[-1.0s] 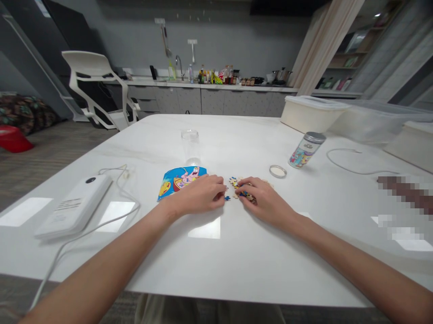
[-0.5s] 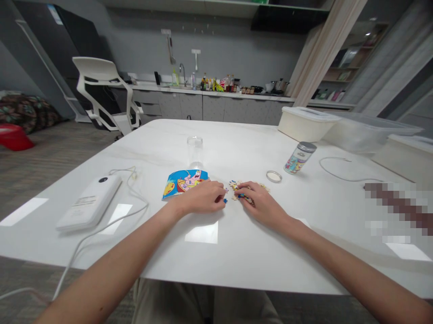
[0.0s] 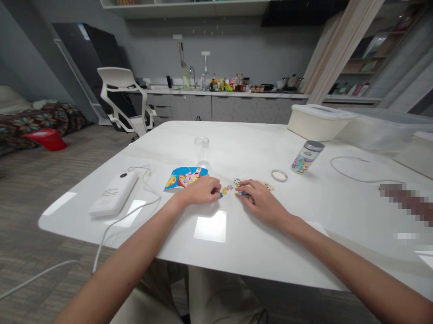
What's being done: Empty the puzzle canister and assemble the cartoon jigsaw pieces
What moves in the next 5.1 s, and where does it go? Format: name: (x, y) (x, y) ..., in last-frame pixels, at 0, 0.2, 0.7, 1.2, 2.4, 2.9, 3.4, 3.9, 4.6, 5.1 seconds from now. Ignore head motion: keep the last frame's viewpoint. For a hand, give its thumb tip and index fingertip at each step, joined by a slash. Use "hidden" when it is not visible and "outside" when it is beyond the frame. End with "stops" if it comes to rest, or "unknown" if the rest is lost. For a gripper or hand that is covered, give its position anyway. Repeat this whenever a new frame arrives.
blue jigsaw piece: (221, 195) (223, 196) (221, 195) (233, 197) stops
pile of jigsaw pieces: (244, 188) (245, 188) (242, 188) (242, 186) (246, 187) (248, 191) (245, 190) (245, 190) (254, 196) (253, 194)
left hand: (217, 194)/(212, 198) (219, 197)/(214, 199) (221, 197)/(215, 201) (221, 196)/(221, 198) (226, 192)/(229, 194) (228, 192)/(231, 196) (227, 194)/(230, 193) (231, 195)/(236, 191) (237, 192)/(243, 187) (235, 186)/(238, 186)
right hand: (242, 194)/(235, 192) (243, 196)/(236, 194) (241, 194)/(236, 195) (244, 192)/(242, 194) (247, 191)/(246, 193) (250, 182)/(249, 184) (246, 186)/(243, 186) (251, 186)/(242, 184) (248, 188)/(246, 188) (254, 183)/(250, 184)

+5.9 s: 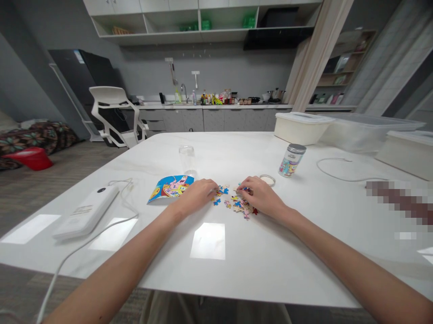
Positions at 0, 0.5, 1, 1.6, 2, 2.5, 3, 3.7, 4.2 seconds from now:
cartoon reference picture sheet: (171, 188) (171, 188) (171, 188) (171, 188) (171, 188) (180, 188) (186, 184) (196, 178) (196, 179)
left hand: (215, 191)/(219, 192) (221, 194)/(223, 194) (215, 186)/(220, 190) (212, 201)/(210, 202) (196, 184)/(196, 184) (191, 189)/(188, 189) unknown
right hand: (241, 190)/(237, 193) (239, 195)/(233, 198) (242, 191)/(237, 194) (240, 195)/(232, 194) (229, 211)/(217, 204) (230, 211)/(220, 208) (226, 201)/(218, 192) (235, 196)/(227, 192) (239, 212)/(234, 208)

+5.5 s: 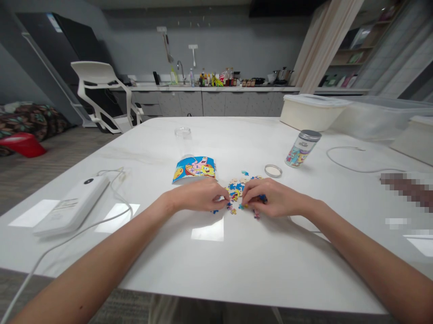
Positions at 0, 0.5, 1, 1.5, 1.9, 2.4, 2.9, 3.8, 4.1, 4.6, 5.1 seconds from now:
yellow jigsaw piece: (233, 212) (233, 212) (233, 212) (233, 212) (233, 212) (233, 212) (233, 212) (229, 220) (230, 220) (231, 221) (233, 216)
left hand: (222, 203)/(229, 208) (222, 205)/(228, 204) (221, 206)/(226, 209) (219, 203)/(219, 205) (216, 205)/(220, 205) (217, 206)/(219, 206) (209, 192)/(203, 192) (221, 197)/(206, 201) (218, 195)/(208, 196) (216, 196)/(213, 195) (213, 198)/(214, 196)
right hand: (251, 204)/(244, 211) (253, 193)/(247, 199) (251, 197)/(244, 198) (258, 195)/(256, 200) (257, 195)/(253, 197) (251, 194)/(248, 194) (252, 195)/(249, 195) (241, 217)/(230, 226) (247, 206)/(236, 216) (240, 214)/(232, 216) (244, 204)/(233, 212)

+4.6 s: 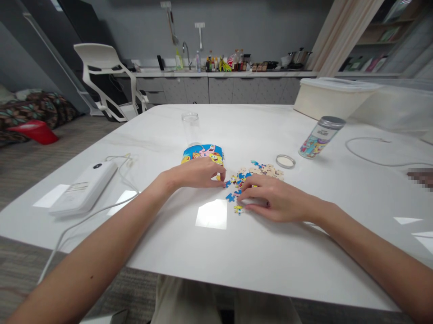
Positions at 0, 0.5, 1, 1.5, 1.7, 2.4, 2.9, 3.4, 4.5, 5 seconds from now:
orange-yellow jigsaw piece: (219, 177) (219, 180) (220, 180) (221, 184) (221, 186) stops
left hand: (224, 184)/(221, 183) (221, 187)/(221, 185) (216, 185)/(220, 183) (215, 185)/(220, 183) (216, 187)/(219, 186) (220, 190)/(221, 190) (220, 176)/(219, 169) (211, 167)/(207, 166) (212, 165)/(204, 172) (220, 166)/(213, 169)
right hand: (249, 203)/(240, 205) (254, 194)/(241, 201) (248, 213)/(245, 207) (249, 210)/(243, 207) (251, 207)/(244, 208) (256, 182)/(251, 184) (258, 175)/(256, 175) (245, 184)/(237, 174) (247, 183)/(241, 174) (250, 182)/(240, 175)

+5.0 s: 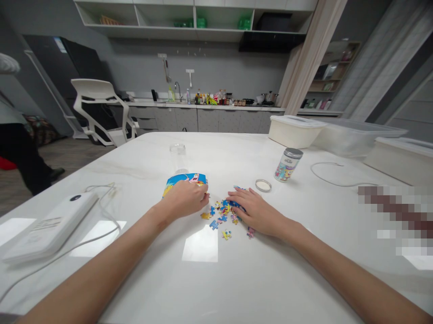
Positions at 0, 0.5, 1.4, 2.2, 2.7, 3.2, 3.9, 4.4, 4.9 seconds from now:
left hand: (205, 193)/(199, 196) (201, 198)/(194, 204) (201, 197)/(194, 203) (204, 197)/(202, 193) (211, 205)/(215, 202) (211, 209)/(222, 207) (209, 207)/(213, 206) (211, 208)/(216, 204) (214, 210)/(216, 208)
right hand: (233, 207)/(225, 201) (234, 205)/(228, 203) (237, 200)/(232, 205) (245, 198)/(236, 199) (243, 200)/(230, 196) (245, 191)/(239, 193) (242, 198)/(235, 201) (238, 206)/(233, 204) (239, 209)/(235, 210)

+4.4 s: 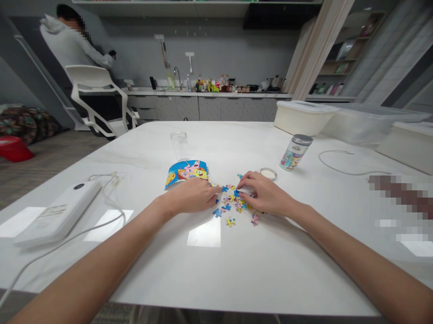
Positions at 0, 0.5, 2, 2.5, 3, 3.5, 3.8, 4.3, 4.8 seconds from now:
pile of jigsaw pieces: (241, 200) (243, 197) (247, 195) (247, 194) (248, 195) (253, 194) (254, 194) (252, 188) (249, 194)
left hand: (214, 196)/(219, 193) (217, 199)/(219, 196) (227, 225)/(224, 211) (226, 219)/(227, 214) (222, 214)/(228, 215) (220, 206)/(220, 205) (221, 204)/(222, 198) (235, 201)/(240, 204) (222, 196)/(221, 198)
right hand: (242, 195)/(237, 192) (243, 197)/(239, 199) (252, 185)/(250, 186) (251, 185)/(250, 186) (250, 180)/(250, 184) (257, 174)/(259, 183) (259, 172)/(253, 176) (242, 210)/(227, 207) (251, 186)/(241, 183)

